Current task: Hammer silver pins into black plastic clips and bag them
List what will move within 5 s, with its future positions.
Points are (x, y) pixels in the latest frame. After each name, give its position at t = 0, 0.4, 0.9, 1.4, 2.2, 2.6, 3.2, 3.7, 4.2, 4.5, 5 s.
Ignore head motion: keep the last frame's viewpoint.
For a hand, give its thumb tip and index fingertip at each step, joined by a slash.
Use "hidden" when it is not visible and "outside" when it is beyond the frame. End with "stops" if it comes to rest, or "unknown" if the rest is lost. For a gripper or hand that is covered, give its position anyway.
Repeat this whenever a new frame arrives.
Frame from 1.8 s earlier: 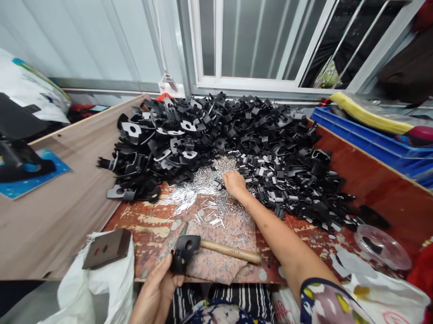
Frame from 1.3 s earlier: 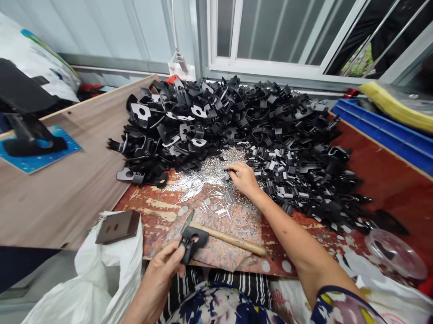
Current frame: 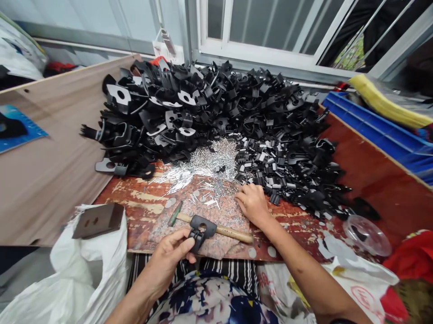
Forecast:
black plastic clip plate with hole: (201, 230) (203, 228) (190, 234) (174, 228) (180, 226) (179, 229) (184, 239) (184, 232) (182, 227) (182, 232) (159, 249)
small black plastic clip lever: (197, 238) (203, 243) (186, 241) (167, 238) (175, 238) (176, 240) hidden hidden hidden (176, 239) (178, 240)
silver pin: hidden hidden hidden hidden (172, 234) (171, 229) (174, 236) (177, 241) (179, 238) (179, 237) hidden
left hand: (197, 239)/(196, 247) (210, 247)/(205, 254) (194, 245)/(186, 259) (165, 233)/(166, 241) (172, 225)/(178, 228) (172, 226)/(180, 227) (175, 228)/(182, 227) (176, 229)/(180, 230) (178, 231)/(177, 231) (178, 243)/(176, 238) (153, 241)/(162, 245)
right hand: (238, 196)/(237, 199) (211, 245)/(215, 246) (207, 207)/(203, 212) (206, 191)/(203, 196) (185, 233)/(180, 239) (189, 233)/(174, 234) (183, 231)/(184, 237) (184, 240)/(180, 247) (181, 240)/(183, 242) (183, 237)/(185, 242) (212, 227)/(214, 227)

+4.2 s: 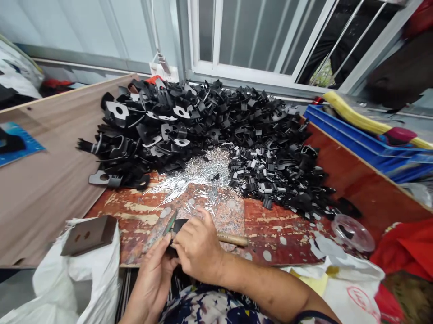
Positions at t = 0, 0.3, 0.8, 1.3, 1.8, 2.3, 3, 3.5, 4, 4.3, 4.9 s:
wooden-handled hammer: (206, 234) (206, 234) (202, 233) (199, 242) (206, 230) stops
black plastic clip plate with hole: (177, 234) (177, 239) (154, 258) (166, 257) (180, 255) hidden hidden hidden hidden hidden hidden
black plastic clip plate with hole: hidden hidden hidden hidden hidden hidden hidden hidden (195, 199) (199, 227) (188, 245)
left hand: (174, 238)/(172, 239) (173, 249)/(171, 245) (148, 251)/(156, 255) unknown
right hand: (176, 247)/(178, 249) (178, 243)/(180, 248) (207, 234)/(209, 233) (206, 247)/(193, 234) (187, 263)/(184, 266) (270, 163)/(273, 161) (238, 168)/(238, 161) (197, 158)/(199, 152) (208, 203)/(198, 203) (241, 191)/(230, 186) (238, 199)/(233, 193)

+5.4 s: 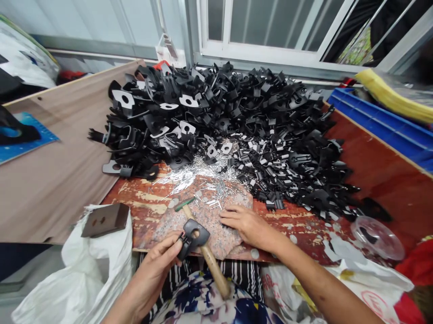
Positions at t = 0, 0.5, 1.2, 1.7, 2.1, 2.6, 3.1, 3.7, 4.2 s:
black plastic clip plate with hole: (193, 238) (210, 227) (205, 227) (207, 225) (210, 231) (195, 226) (187, 226) (178, 233) (155, 257)
small black plastic clip lever: (185, 245) (209, 231) (200, 234) (202, 232) (204, 240) (187, 235) (184, 236) hidden hidden
silver pin: hidden hidden hidden hidden hidden hidden (183, 230) (173, 244) (155, 250)
left hand: (183, 241)/(187, 241) (210, 234)/(213, 236) (201, 234)/(201, 241) (204, 231)/(205, 235) (207, 235)/(199, 250) (184, 229)/(190, 235) (180, 221)/(188, 226) (176, 234)/(178, 240) (146, 250)/(157, 247)
right hand: (238, 224)/(220, 222) (217, 223)/(206, 221) (227, 206)/(217, 207) (228, 192)/(225, 196) (223, 219)/(218, 222) (230, 199)/(228, 205) (190, 227)/(188, 231) (182, 242)/(173, 250) (204, 234)/(207, 232)

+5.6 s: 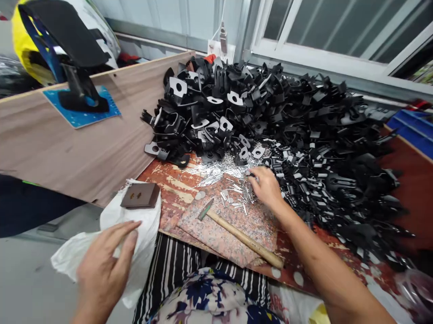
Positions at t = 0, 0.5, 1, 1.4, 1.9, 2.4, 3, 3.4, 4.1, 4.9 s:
black plastic clip plate with hole: (244, 153) (217, 215) (213, 215) (208, 215) (214, 225) (231, 231) (221, 228) stops
small black plastic clip lever: hidden hidden hidden (273, 189) (214, 238) (234, 239) (221, 239) (226, 238) (224, 238) (219, 237)
left hand: (136, 234)/(142, 225) (218, 234)/(220, 214) (219, 231)/(222, 225) (216, 230)/(211, 235) (212, 233)/(212, 239) (235, 238)/(238, 243) (222, 240)/(221, 245) (228, 241)/(226, 244) (228, 239)/(225, 244) (227, 240)/(217, 250)
right hand: (250, 180)/(246, 175) (228, 222)/(220, 223) (281, 179)/(274, 176) (281, 199)/(271, 193) (257, 218)/(248, 213) (243, 233)/(231, 226) (250, 199)/(248, 200) (257, 203)/(254, 203) (257, 206)/(258, 207) (242, 229)/(233, 229)

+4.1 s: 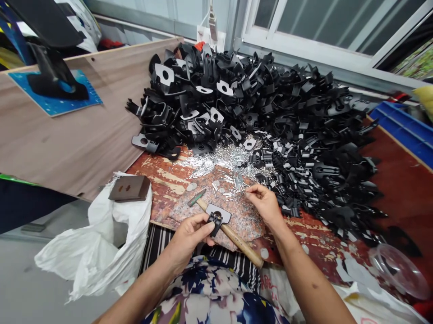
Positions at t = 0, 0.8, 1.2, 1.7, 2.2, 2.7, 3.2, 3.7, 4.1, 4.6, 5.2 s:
wooden-handled hammer: (229, 232) (229, 232) (229, 232) (229, 232) (229, 232) (229, 232) (223, 228) (236, 223) (229, 222) (235, 226) (235, 226)
black plastic clip plate with hole: (216, 218) (214, 218) (212, 219) (206, 213) (205, 213) (201, 214) (170, 246) (182, 229) (180, 230) hidden hidden
black plastic clip plate with hole: (250, 143) (250, 143) (250, 143) (250, 143) (250, 143) (250, 143) (250, 143) (250, 143) (250, 143) (250, 143) (240, 151)
small black plastic clip lever: (214, 224) (209, 223) (204, 228) (196, 221) (199, 226) hidden hidden hidden hidden hidden hidden
silver pin: hidden hidden hidden (216, 219) (199, 219) (183, 225) (168, 230) hidden hidden hidden hidden
left hand: (217, 224)/(214, 230) (216, 226)/(207, 235) (208, 222)/(203, 230) (194, 207)/(199, 217) (199, 212)/(202, 219) (201, 214)/(198, 222) (164, 228)/(171, 227) (178, 220)/(182, 233) (172, 222)/(183, 227) (100, 229)/(105, 228) (183, 216)/(187, 210)
right hand: (245, 194)/(247, 194) (232, 215)/(223, 216) (239, 193)/(236, 199) (232, 219)/(217, 218) (213, 220)/(202, 224) (197, 233)/(193, 238) (219, 231)/(222, 224) (240, 231)/(229, 214) (235, 230)/(225, 213) (234, 195)/(235, 200) (248, 161)/(242, 159)

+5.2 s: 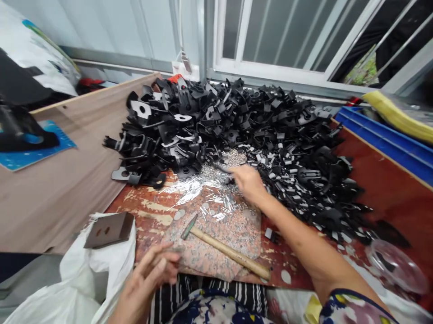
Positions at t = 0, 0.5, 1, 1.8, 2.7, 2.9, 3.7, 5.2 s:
black plastic clip plate with hole: (225, 168) (207, 250) (224, 256) (219, 258) (204, 251) (202, 245) (199, 250) (186, 259)
small black plastic clip lever: (272, 235) (272, 235) (220, 264) (218, 263) (201, 260) (204, 258) (192, 261) (181, 267)
left hand: (166, 255)/(173, 244) (197, 253)/(199, 245) (220, 265)/(221, 268) (217, 265)/(223, 264) (204, 263)/(204, 266) (212, 270)/(209, 271) (192, 258)/(189, 268) (182, 275)/(175, 258)
right hand: (232, 178)/(226, 177) (280, 232)/(284, 238) (240, 241)/(232, 233) (228, 257)/(215, 252) (238, 203)/(237, 206) (233, 230)/(233, 234) (237, 199)/(231, 201) (198, 263)/(192, 268)

